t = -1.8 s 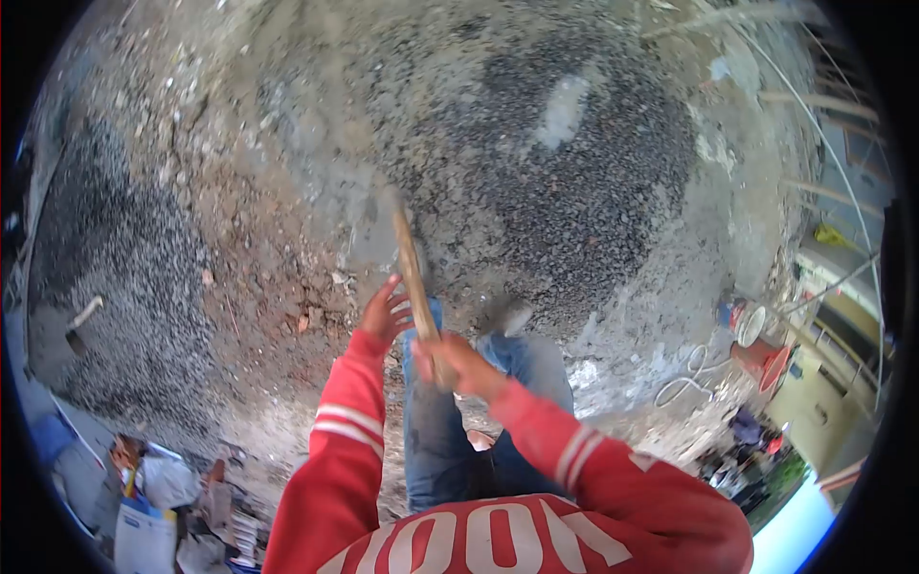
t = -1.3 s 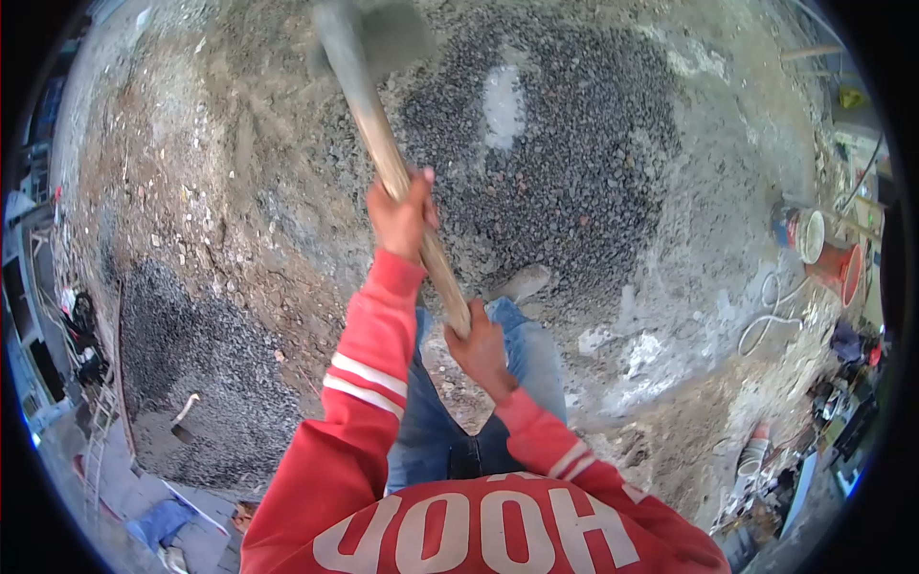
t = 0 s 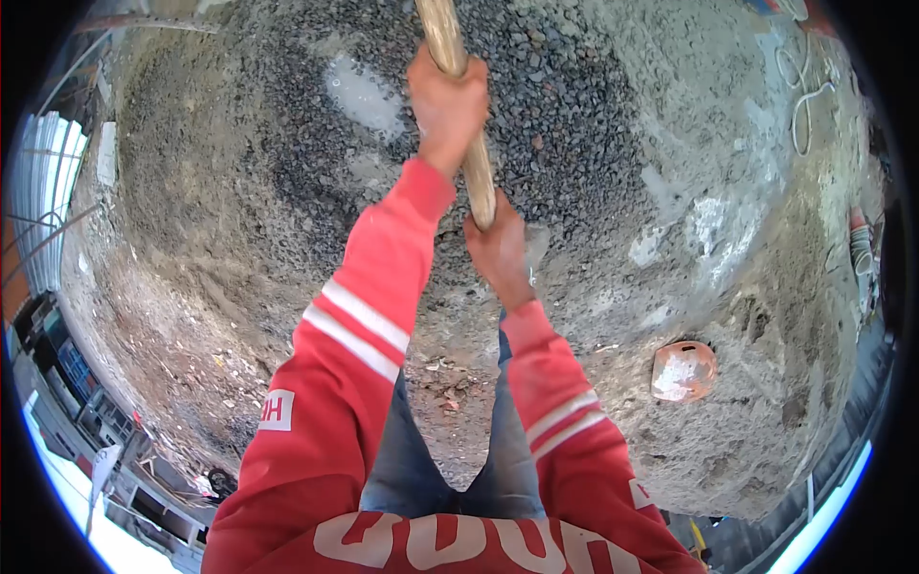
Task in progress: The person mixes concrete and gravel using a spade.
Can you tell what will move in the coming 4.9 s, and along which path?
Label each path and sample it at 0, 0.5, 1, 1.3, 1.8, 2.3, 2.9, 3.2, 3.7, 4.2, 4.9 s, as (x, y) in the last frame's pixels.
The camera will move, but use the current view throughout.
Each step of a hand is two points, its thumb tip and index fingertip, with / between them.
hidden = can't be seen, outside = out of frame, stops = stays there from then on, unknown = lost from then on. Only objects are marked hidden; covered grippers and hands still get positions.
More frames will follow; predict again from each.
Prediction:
wooden-handled spade (hoe): (441, 29) (452, 223) (388, 72) (454, 206) (315, 132) (459, 139) (389, 247) (207, 183) (377, 211) (320, 41) (473, 128)
left hand: (478, 77)/(465, 77) (458, 270)/(449, 256) (428, 136)/(418, 138) (462, 244)/(446, 236) (348, 235)/(344, 240) (470, 152)/(453, 150) (412, 282)/(401, 275) (228, 198)/(225, 201) (406, 228)/(394, 230) (381, 52)/(368, 54) (491, 154)/(474, 151)
right hand: (468, 230)/(481, 216) (423, 370)/(430, 365) (428, 264)/(439, 251) (427, 349)/(429, 349) (383, 339)/(396, 328) (465, 261)/(471, 257) (421, 403)/(433, 392) (329, 298)/(335, 278) (460, 354)/(464, 344) (467, 205)/(475, 178) (469, 268)/(477, 271)

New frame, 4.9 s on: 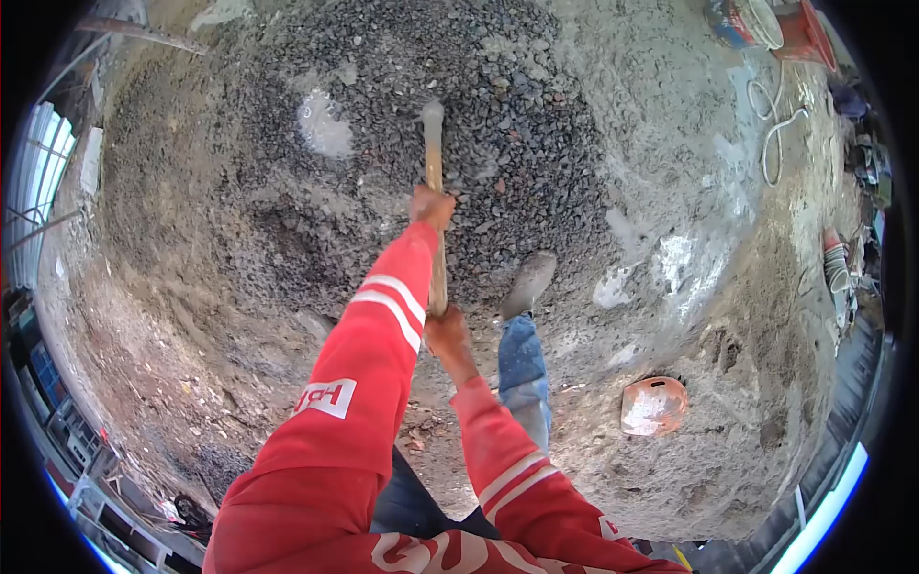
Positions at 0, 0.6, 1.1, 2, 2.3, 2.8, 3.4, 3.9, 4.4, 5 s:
wooden-handled spade (hoe): (434, 175) (291, 199) (382, 140) (221, 238) (237, 193) (343, 241) (187, 197) (340, 279) (299, 202) (331, 223)
left hand: (450, 200)/(434, 197) (322, 268)/(312, 267) (398, 157)/(381, 158) (231, 293)/(222, 279) (264, 198)/(262, 203) (374, 252)/(371, 257) (225, 231)/(214, 223) (377, 292)/(374, 295) (320, 210)/(317, 218) (355, 238)/(340, 236)
right hand: (425, 312)/(434, 315) (364, 383)/(376, 369) (405, 261)/(413, 255) (304, 393)/(313, 378) (308, 296)/(316, 284) (445, 373)/(453, 367) (317, 336)/(326, 312) (414, 401)/(428, 386) (446, 365)/(455, 338) (343, 348)/(350, 347)

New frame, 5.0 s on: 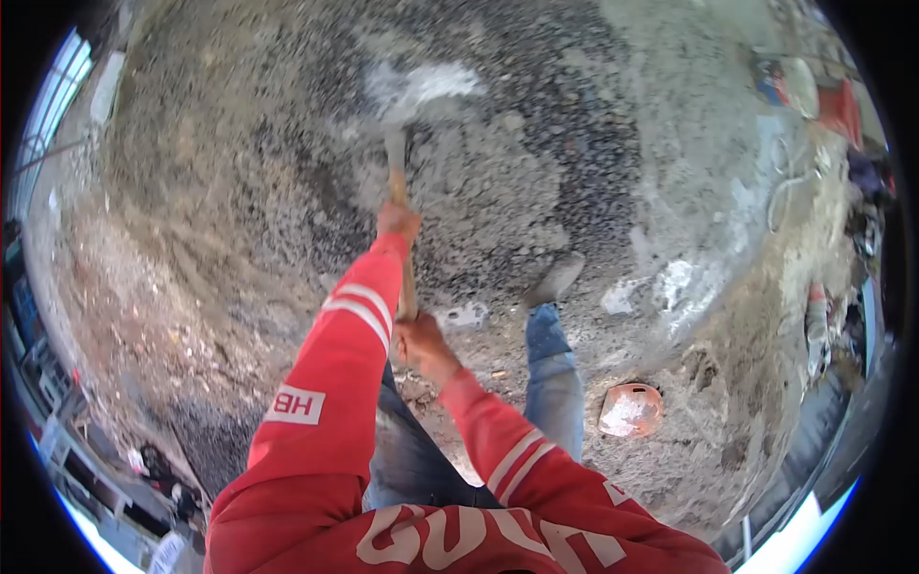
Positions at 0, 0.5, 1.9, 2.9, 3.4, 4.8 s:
wooden-handled spade (hoe): (398, 195) (497, 266) (416, 218) (441, 309) (423, 282) outside
left hand: (414, 213)/(396, 208) (520, 265)/(515, 270) (432, 229)/(420, 229) (314, 338)/(311, 333) (219, 424)/(223, 423) outside
right hand: (398, 322)/(405, 321) (567, 420)/(573, 411) (426, 347)/(433, 354) (423, 407)/(426, 412) (398, 346)/(400, 350) (225, 76)/(249, 71)

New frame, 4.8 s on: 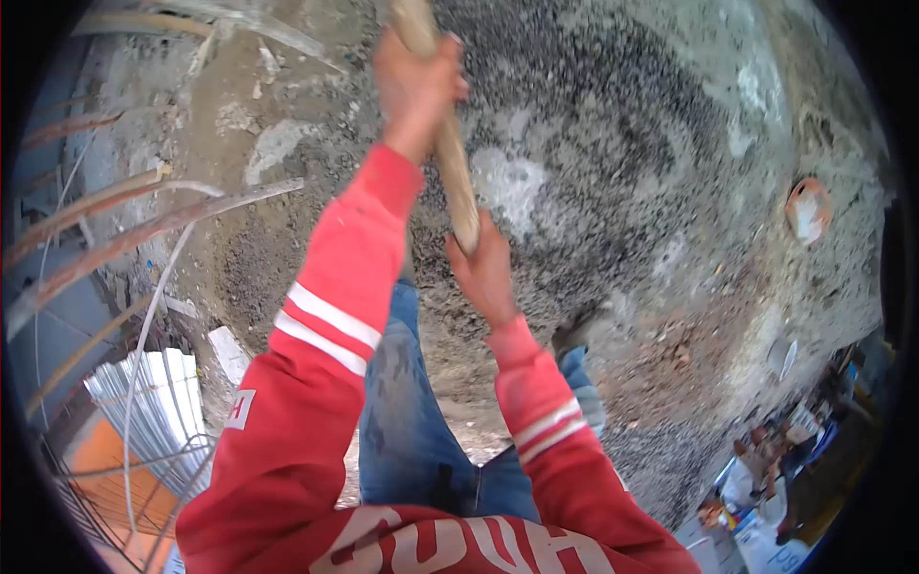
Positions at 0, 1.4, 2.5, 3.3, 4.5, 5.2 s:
wooden-handled spade (hoe): (419, 32) (537, 236) (566, 227) (661, 250) (573, 180) (467, 58)
left hand: (460, 51)/(441, 51) (549, 268)/(543, 257) (562, 250)/(555, 235) (645, 260)/(641, 246) (570, 197)/(564, 198) (502, 98)/(485, 88)
right hand: (456, 247)/(471, 228) (510, 372)/(520, 363) (487, 325)/(494, 325) (592, 300)/(586, 301) (530, 287)/(542, 285) (491, 219)/(500, 206)

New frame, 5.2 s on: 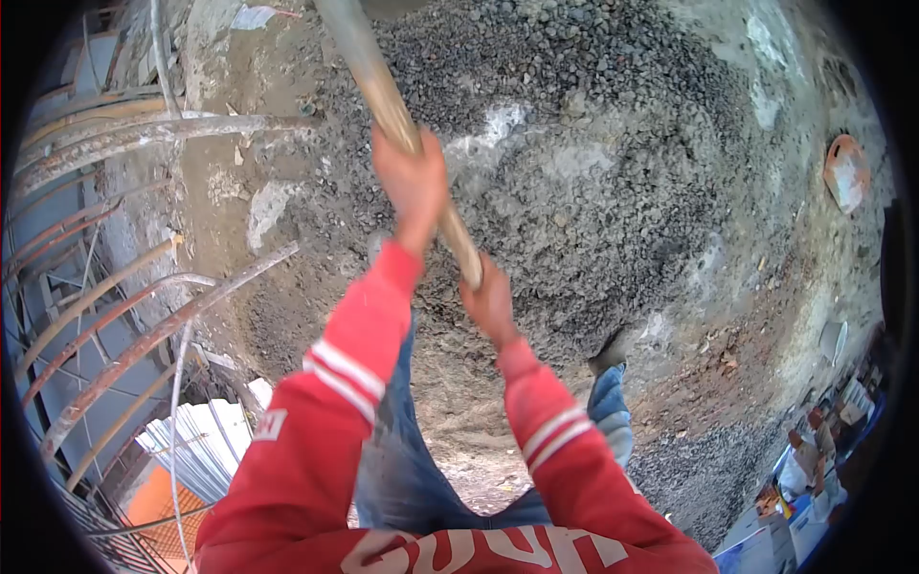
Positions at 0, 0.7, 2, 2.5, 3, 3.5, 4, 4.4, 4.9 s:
wooden-handled spade (hoe): (382, 98) (544, 252) (535, 269) (447, 133) (542, 242) (495, 57) (548, 166) (542, 275) (465, 88)
left hand: (434, 143)/(411, 134) (567, 279)/(555, 272) (576, 318)/(562, 313) (471, 150)/(459, 149) (569, 263)/(559, 263) (538, 94)/(514, 93) (562, 199)/(547, 190) (562, 344)/(544, 325) (482, 115)/(466, 109)
right hand: (464, 285)/(474, 266) (580, 404)/(589, 391) (589, 415)/(595, 400) (479, 259)/(490, 250) (560, 421)/(565, 420) (532, 272)/(543, 254) (541, 311)/(548, 310) (522, 426)/(532, 413) (476, 211)/(483, 207)

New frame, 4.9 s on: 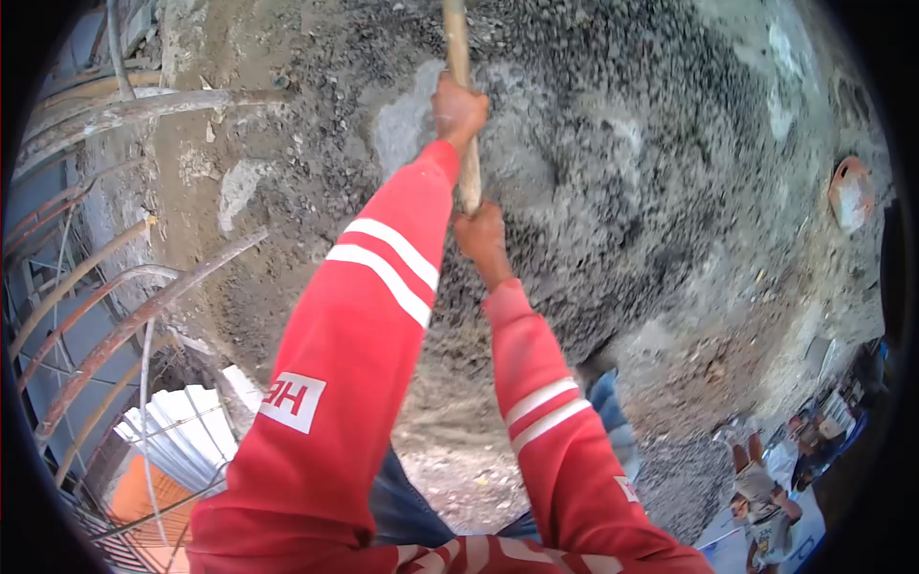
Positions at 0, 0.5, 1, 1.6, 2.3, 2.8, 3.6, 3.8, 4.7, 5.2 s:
wooden-handled spade (hoe): (458, 60) (552, 258) outside (516, 224) (351, 101) (496, 246) (366, 100) (421, 94) (401, 136) (526, 252)
left hand: (476, 93)/(457, 84) (567, 291)/(557, 290) (499, 27)/outside (527, 267)/(503, 244) (382, 121)/(365, 118) (529, 263)/(512, 261) (390, 114)/(371, 112) (440, 123)/(419, 112) (419, 162)/(404, 157) (550, 279)/(538, 274)
right hand: (463, 205)/(471, 201) (517, 449)/(523, 447) (442, 191)/(450, 190) (485, 401)/(489, 394) (415, 251)/(430, 237) (534, 437)/(544, 429) (410, 258)/(424, 245) (420, 281)/(427, 278) (423, 303)/(435, 296) (569, 455)/(575, 448)

